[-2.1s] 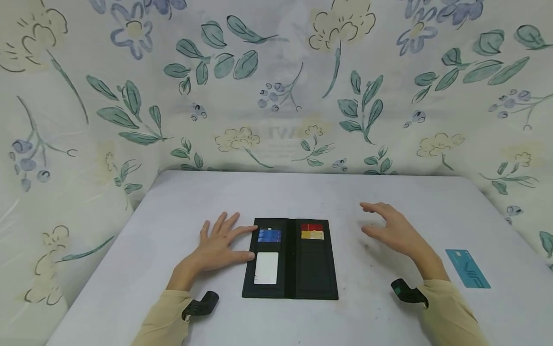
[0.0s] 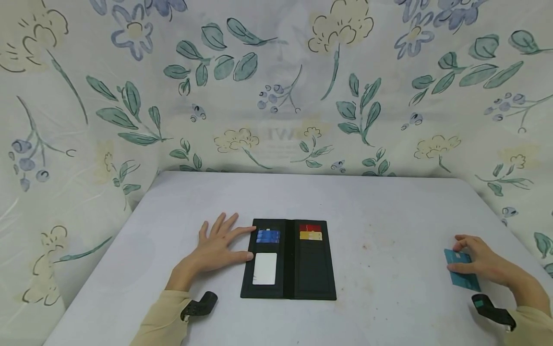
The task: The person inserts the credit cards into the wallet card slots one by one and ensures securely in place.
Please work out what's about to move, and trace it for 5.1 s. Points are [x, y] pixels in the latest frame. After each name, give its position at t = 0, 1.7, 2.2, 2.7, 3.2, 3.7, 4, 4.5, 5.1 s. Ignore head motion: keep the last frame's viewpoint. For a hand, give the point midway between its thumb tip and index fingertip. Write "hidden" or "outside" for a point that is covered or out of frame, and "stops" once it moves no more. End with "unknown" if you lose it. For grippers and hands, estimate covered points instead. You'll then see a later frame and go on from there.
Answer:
teal credit card: [462, 269] [458, 242] [435, 233] [406, 222] [380, 215] [354, 209] [335, 213] [313, 226] [313, 229]
right hand: [434, 255] [433, 226] [415, 217] [390, 208] [367, 202] [342, 196] [323, 199] [299, 212] [298, 214]

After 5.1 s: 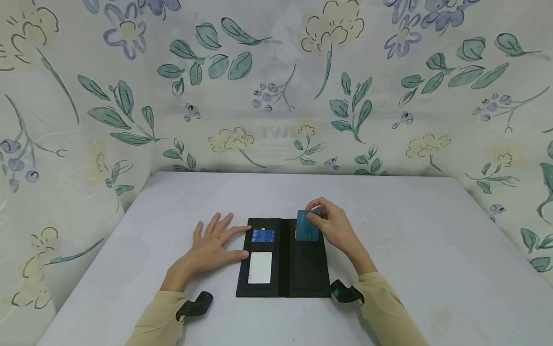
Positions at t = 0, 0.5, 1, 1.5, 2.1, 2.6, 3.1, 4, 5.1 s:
teal credit card: [308, 226] [307, 227] [307, 225] [307, 226] [307, 228] [307, 228] [309, 228] [308, 234] [306, 239]
right hand: [293, 212] [292, 213] [293, 212] [295, 213] [296, 216] [296, 215] [299, 217] [297, 226] [290, 242]

